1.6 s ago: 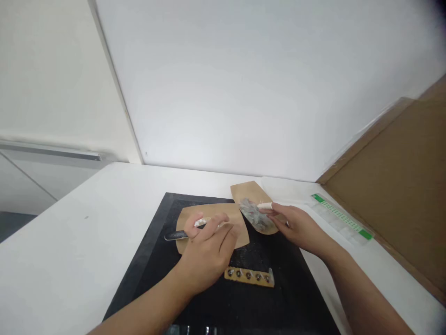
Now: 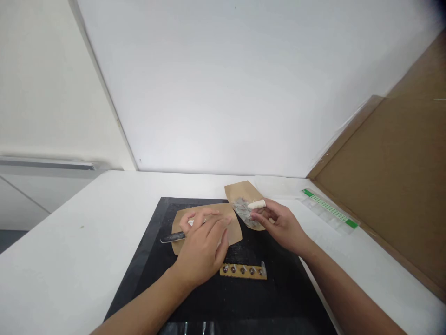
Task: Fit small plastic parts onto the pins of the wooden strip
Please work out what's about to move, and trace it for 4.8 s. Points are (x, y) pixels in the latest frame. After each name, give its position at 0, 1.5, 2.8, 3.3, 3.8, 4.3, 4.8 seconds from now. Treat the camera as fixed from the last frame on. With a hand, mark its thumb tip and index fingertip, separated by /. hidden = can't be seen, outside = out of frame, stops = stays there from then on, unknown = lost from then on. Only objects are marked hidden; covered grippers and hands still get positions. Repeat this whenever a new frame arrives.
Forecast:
clear plastic nail tip: hidden (241, 223) (240, 236) (242, 237) (242, 237) (241, 237) (238, 231)
left hand: (223, 231)/(233, 222) (233, 231)/(234, 230) (238, 241)/(241, 235) (239, 242)/(243, 239) (237, 242)/(242, 238) (239, 240)/(239, 238) (234, 234)/(238, 233)
right hand: (252, 213)/(251, 211) (248, 218)/(247, 216) (242, 236)/(241, 227) (244, 235)/(245, 228) (244, 232)/(249, 229) (243, 228)/(247, 224) (243, 227)/(248, 225)

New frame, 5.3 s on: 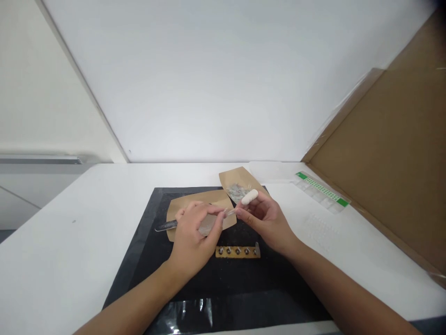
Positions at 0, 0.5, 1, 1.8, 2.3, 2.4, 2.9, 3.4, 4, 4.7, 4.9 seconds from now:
black curved nail file: (177, 223) (177, 223) (177, 223) (177, 223) (197, 214) (198, 214) (209, 214) (213, 218) (214, 217) (211, 214) (210, 212)
clear plastic nail tip: (228, 213) (222, 209) (229, 212) (229, 211) (234, 206) (234, 208) (232, 207) (232, 205) (229, 207) (219, 214) (219, 210)
left hand: (221, 214)/(225, 213) (217, 209)/(221, 209) (224, 213)/(225, 212) (220, 214)/(222, 208) (203, 215)/(199, 213) (201, 216)/(198, 213) (215, 211)/(218, 212) (223, 217)/(230, 217) (221, 216)/(224, 224) (215, 215)/(216, 229) (215, 215)/(213, 229)
right hand: (235, 209)/(242, 207) (253, 192)/(258, 191) (233, 211)/(233, 208) (234, 210)/(238, 215) (237, 205)/(236, 207) (236, 206)/(237, 209) (236, 208)/(239, 212) (238, 207)/(238, 205) (233, 207)/(237, 211) (225, 206)/(228, 213) (224, 207)/(228, 214)

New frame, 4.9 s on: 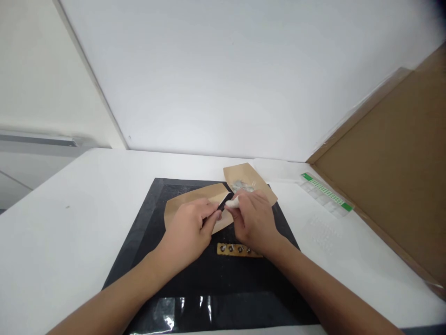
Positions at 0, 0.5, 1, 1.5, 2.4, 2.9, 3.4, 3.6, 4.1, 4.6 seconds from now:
black curved nail file: (219, 209) (205, 199) (198, 209) (192, 219) stops
clear plastic nail tip: (225, 207) (234, 204) (235, 216) (236, 220) (243, 228) (245, 233) (246, 235) (246, 236) (245, 236) (253, 250)
left hand: (221, 212)/(218, 227) (206, 202)/(211, 191) (237, 219)/(242, 217) (239, 221)/(239, 224) (242, 231)/(241, 225) (246, 240)/(246, 232) (246, 241)/(249, 229) (246, 242)/(251, 232) (244, 243)/(248, 233) (249, 260)/(249, 249)
right hand: (231, 205)/(234, 212) (235, 203)/(240, 206) (239, 216)/(243, 218) (238, 223)/(242, 218) (250, 227)/(251, 214) (251, 235)/(255, 218) (252, 235)/(248, 220) (250, 236)/(246, 224) (248, 235)/(247, 225) (264, 261)/(257, 240)

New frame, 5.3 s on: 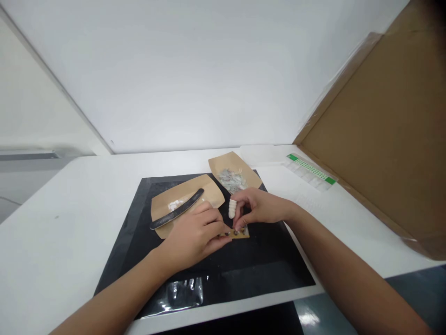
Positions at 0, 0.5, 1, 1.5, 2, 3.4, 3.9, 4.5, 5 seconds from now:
left hand: (230, 238)/(228, 233) (235, 245)/(236, 236) (237, 245)/(235, 234) (238, 235)/(238, 235) (238, 237)/(236, 237) (235, 234)/(241, 229) (237, 243)/(234, 210) (227, 228)/(228, 203) (209, 205)/(216, 191)
right hand: (239, 235)/(237, 223) (240, 237)/(231, 219) (231, 215)/(230, 214) (237, 183)/(241, 181) (236, 183)/(246, 183) (242, 186)/(243, 178) (245, 179)/(250, 180) (248, 175)/(256, 177) (261, 167)/(253, 169)

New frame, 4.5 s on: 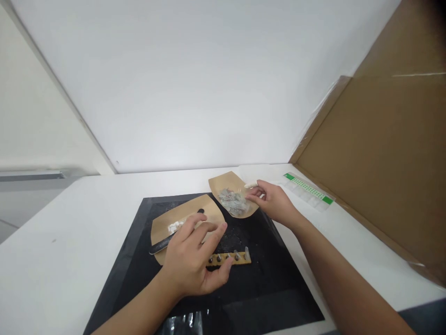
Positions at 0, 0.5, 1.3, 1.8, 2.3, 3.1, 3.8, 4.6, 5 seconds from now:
left hand: (227, 253)/(228, 226) (210, 227)/(217, 214) (201, 216)/(208, 205) (205, 215)/(205, 217) (198, 213)/(200, 199) (203, 221)/(203, 205) (210, 221)/(214, 216) (207, 217)/(208, 216) (207, 217)/(208, 214)
right hand: (247, 196)/(254, 197) (258, 188)/(252, 190) (242, 209)/(245, 203) (245, 200)/(250, 201) (253, 185)/(252, 187) (239, 181)/(239, 183) (212, 217)/(218, 210) (211, 217)/(213, 216) (213, 212)/(218, 219)

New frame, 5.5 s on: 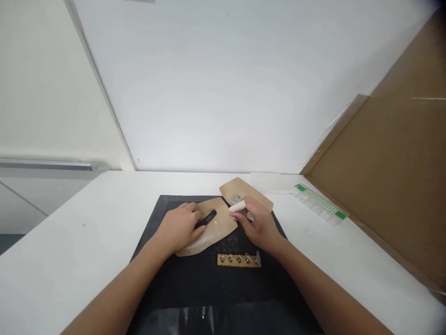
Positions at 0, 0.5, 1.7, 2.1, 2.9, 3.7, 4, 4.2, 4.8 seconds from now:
black curved nail file: (200, 223) (204, 219) (215, 216) (214, 214) (211, 208) (219, 211) (212, 210) (211, 213) hidden
clear plastic nail tip: (229, 214) (225, 216) (218, 217) (221, 210) (228, 204) (227, 211) (230, 203) (227, 207) (222, 215)
left hand: (205, 226)/(200, 224) (208, 219)/(209, 220) (216, 217)/(221, 227) (214, 217)/(217, 227) (210, 212)/(214, 202) (212, 218)/(223, 209) (210, 216)/(215, 199) (208, 216)/(215, 204) (220, 215)/(222, 212)
right hand: (232, 211)/(238, 218) (229, 215)/(238, 224) (227, 212)/(229, 222) (228, 208)/(231, 220) (230, 208)/(237, 210) (227, 211)/(232, 219) (234, 203)/(237, 207) (229, 207)/(235, 212) (223, 218)/(235, 220)

